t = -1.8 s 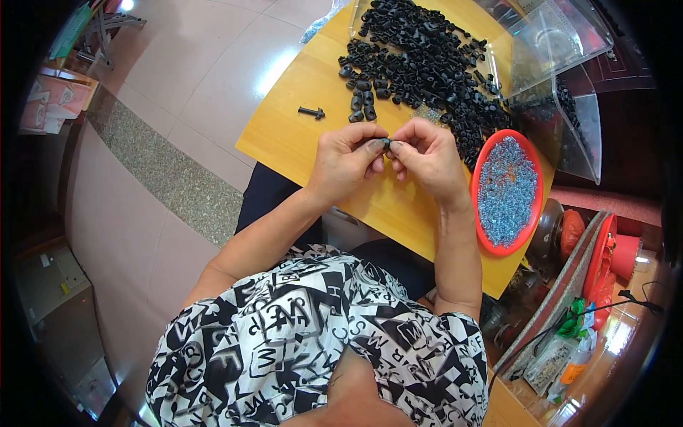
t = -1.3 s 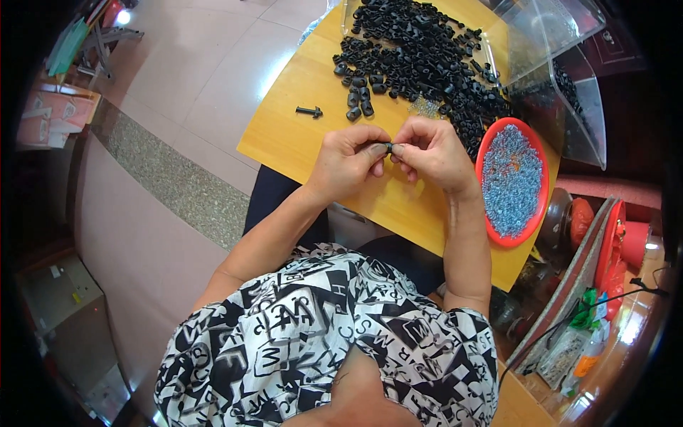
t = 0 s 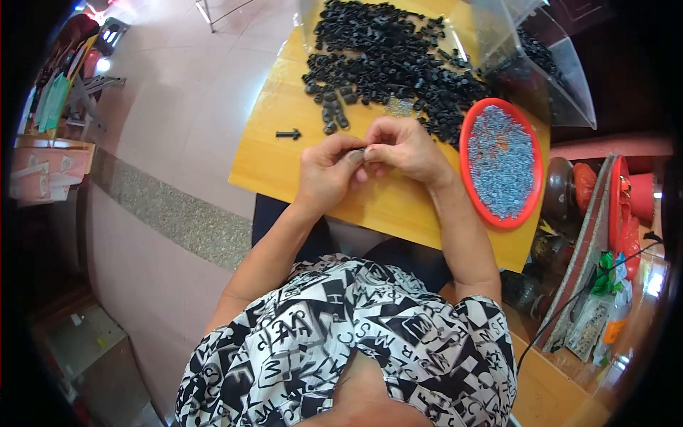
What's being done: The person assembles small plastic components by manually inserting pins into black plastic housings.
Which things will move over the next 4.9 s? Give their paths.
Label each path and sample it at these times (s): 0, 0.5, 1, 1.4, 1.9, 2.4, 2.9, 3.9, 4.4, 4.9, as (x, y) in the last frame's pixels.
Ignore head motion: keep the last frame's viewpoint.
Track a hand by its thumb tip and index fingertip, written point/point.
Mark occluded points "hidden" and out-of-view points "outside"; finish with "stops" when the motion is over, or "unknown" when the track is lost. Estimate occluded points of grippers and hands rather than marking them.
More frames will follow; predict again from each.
black plastic housing with pin: (365, 153) (557, 48) hidden hidden hidden hidden hidden hidden hidden hidden
black plastic housing: (330, 128) (330, 128) (330, 128) (330, 128) (330, 128) (330, 128) (330, 128) (333, 131) (334, 133) (354, 137)
small metal spring: hidden hidden hidden hidden hidden hidden hidden (398, 158) (387, 151) (378, 148)
left hand: (365, 153)/(369, 148) (329, 193)/(333, 178) (277, 195)/(285, 194) (347, 249)/(348, 238) (348, 252)/(349, 242) (337, 260)/(341, 245) (322, 238)/(324, 221) (331, 132)/(332, 126) (329, 138)/(333, 127) (350, 143)/(353, 125)
right hand: (365, 153)/(369, 150) (562, 53)/(560, 55) (461, 134)/(461, 123) (410, 169)/(415, 162) (381, 180)/(386, 173) (421, 133)/(420, 126) (389, 110)/(393, 104) (400, 130)/(405, 116) (392, 152)/(399, 146) (396, 123)/(400, 122)

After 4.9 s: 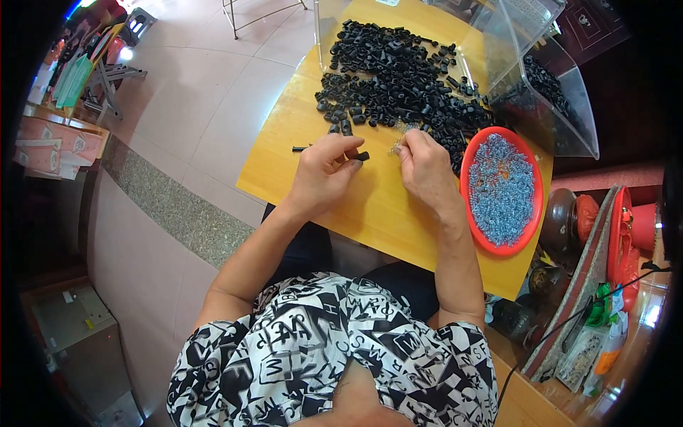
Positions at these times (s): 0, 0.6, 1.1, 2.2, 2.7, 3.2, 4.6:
black plastic housing: (361, 157) (361, 158) (363, 157) (361, 155) (362, 154) (371, 163) (405, 148)
black plastic pin: hidden hidden hidden (378, 121) (391, 147) (382, 164) (411, 150)
small metal spring: (383, 170) (371, 164) (371, 159) hidden hidden hidden hidden
left hand: (357, 163)/(361, 146) (355, 154)/(358, 151) (355, 157)/(360, 149) (352, 154)/(359, 151) (354, 155)/(360, 150) (364, 161)/(369, 156) (368, 172)/(370, 160)
right hand: (403, 147)/(407, 146) (379, 168)/(378, 160) (378, 162)/(380, 157) (388, 126)/(386, 113) (392, 148)/(387, 145) (384, 167)/(386, 163) (417, 152)/(417, 148)

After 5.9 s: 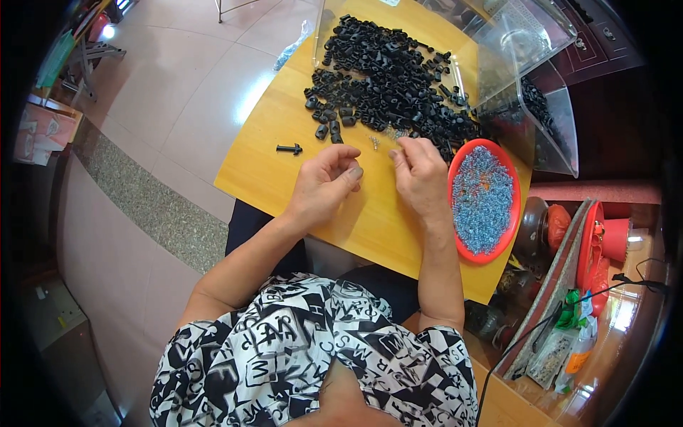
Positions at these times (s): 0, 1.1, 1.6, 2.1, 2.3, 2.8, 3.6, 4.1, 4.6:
tangled small metal springs: (375, 143) (375, 143) (371, 166) (385, 175) (384, 177) (392, 174) (389, 171) (399, 176) (394, 184)
left hand: (359, 171)/(359, 156) (358, 168)/(357, 150) (361, 167)/(361, 150) (360, 157)/(363, 150) (360, 159)/(364, 148) (371, 170)/(370, 147) (366, 165)/(369, 151) (369, 179)/(375, 156) (366, 181)/(370, 154)
right hand: (396, 155)/(402, 145) (383, 160)/(385, 149) (381, 165)/(383, 160) (383, 175)/(386, 168) (375, 178)/(379, 174) (379, 170)/(379, 165) (379, 170)/(379, 170) (390, 169)/(386, 166) (385, 178)/(379, 176)

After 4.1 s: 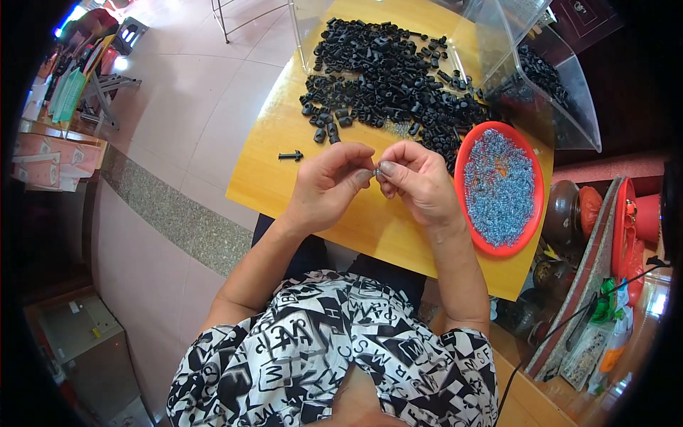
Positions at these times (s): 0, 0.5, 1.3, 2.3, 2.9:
black plastic housing: (334, 139) (334, 139) hidden hidden (348, 169)
tangled small metal springs: (377, 171) (372, 178) (415, 143) (383, 162) (359, 168)
left hand: (367, 178)/(370, 155) (363, 180)/(363, 153) (374, 148)/(378, 130) (333, 151)/(337, 144) (345, 172)/(350, 164)
right hand: (386, 166)/(383, 163) (381, 175)/(377, 174) (424, 134)/(418, 141) (386, 156)/(384, 159) (361, 168)/(361, 167)

